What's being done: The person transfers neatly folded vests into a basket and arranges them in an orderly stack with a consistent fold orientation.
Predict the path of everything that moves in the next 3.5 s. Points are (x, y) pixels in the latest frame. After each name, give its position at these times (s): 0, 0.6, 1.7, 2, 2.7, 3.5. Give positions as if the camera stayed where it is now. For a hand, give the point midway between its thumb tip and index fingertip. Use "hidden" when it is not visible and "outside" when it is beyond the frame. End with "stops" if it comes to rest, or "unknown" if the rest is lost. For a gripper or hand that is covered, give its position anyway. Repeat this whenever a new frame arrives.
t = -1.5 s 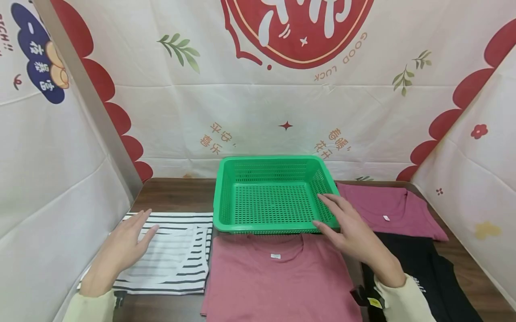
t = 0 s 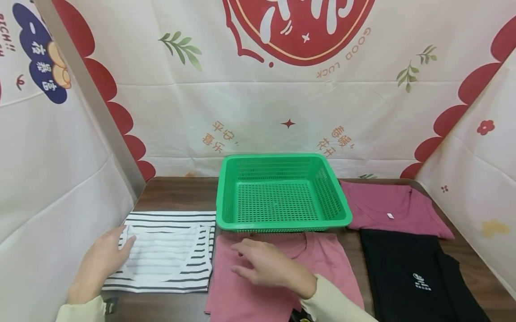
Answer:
left hand: (137, 230) (127, 238) stops
right hand: (239, 259) (218, 265) (214, 251) (213, 250) (204, 243) (208, 246)

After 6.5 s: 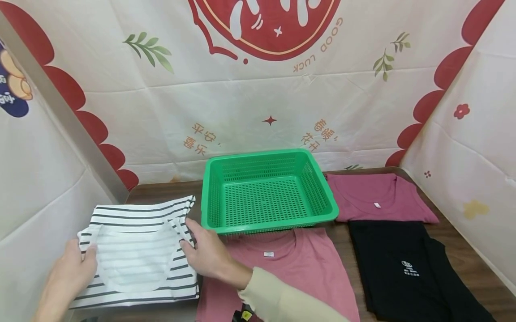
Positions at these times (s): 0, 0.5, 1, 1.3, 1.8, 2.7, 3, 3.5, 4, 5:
black and white striped vest: (137, 253) (139, 248) (157, 236) (174, 228) (204, 214) (244, 196) (251, 192) (258, 188) (263, 187) (265, 187)
left hand: (90, 243) (92, 234) (113, 223) (130, 216) (164, 203) (206, 180) (214, 179) (223, 174) (230, 175) (233, 176)
right hand: (190, 229) (197, 221) (217, 209) (233, 201) (261, 187) (297, 170) (303, 165) (309, 161) (310, 162) (312, 166)

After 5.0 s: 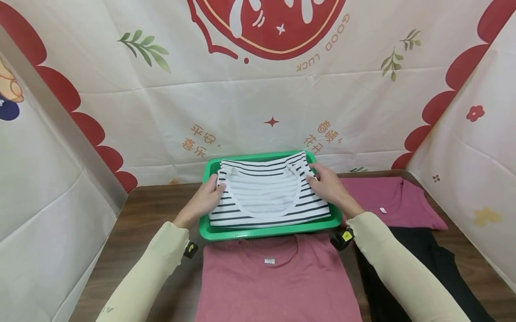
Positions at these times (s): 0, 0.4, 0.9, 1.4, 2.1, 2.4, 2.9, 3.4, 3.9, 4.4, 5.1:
black and white striped vest: (266, 191) (266, 194) (266, 197) (266, 200) (267, 204) stops
left hand: (233, 180) (235, 181) (235, 188) (233, 199) (236, 197) (235, 194) (235, 195) (235, 196) (235, 200) (237, 203) (225, 207)
right hand: (315, 170) (312, 172) (311, 176) (309, 180) (307, 182) (307, 181) (307, 182) (307, 185) (308, 189) (307, 192) (324, 201)

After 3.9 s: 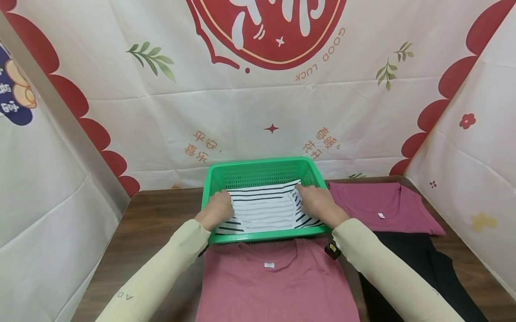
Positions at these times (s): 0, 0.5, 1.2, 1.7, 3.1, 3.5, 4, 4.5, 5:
left hand: (236, 204) (238, 206) (226, 210) (201, 230) (211, 274) (213, 273) (216, 270) (220, 271) (224, 272)
right hand: (307, 194) (306, 196) (322, 205) (349, 205) (344, 268) (342, 267) (341, 270) (341, 273) (333, 269)

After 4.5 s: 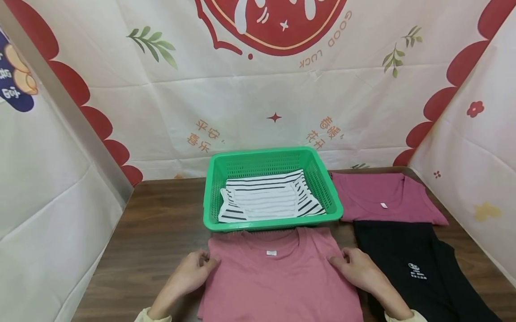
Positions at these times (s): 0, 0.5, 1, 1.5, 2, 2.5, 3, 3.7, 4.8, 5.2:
left hand: (223, 260) (227, 261) (231, 261) (234, 261) stops
right hand: (343, 262) (335, 259) (336, 260) (336, 258) (330, 252) (331, 253) (330, 253) (332, 255) (337, 264) (342, 260)

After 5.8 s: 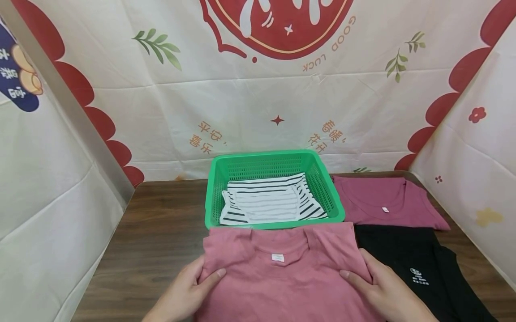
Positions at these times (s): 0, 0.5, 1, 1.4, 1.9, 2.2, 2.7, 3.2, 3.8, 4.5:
folded pink crew-neck top: (285, 284) (284, 273) (280, 258) (279, 246) (278, 233) (278, 224) (278, 215) (275, 208) (273, 202) (271, 196)
left hand: (234, 267) (227, 258) (226, 243) (225, 233) (224, 221) (226, 211) (227, 201) (228, 195) (228, 186) (228, 180)
right hand: (351, 264) (351, 252) (344, 233) (342, 224) (342, 212) (342, 204) (337, 190) (333, 182) (327, 175) (323, 165)

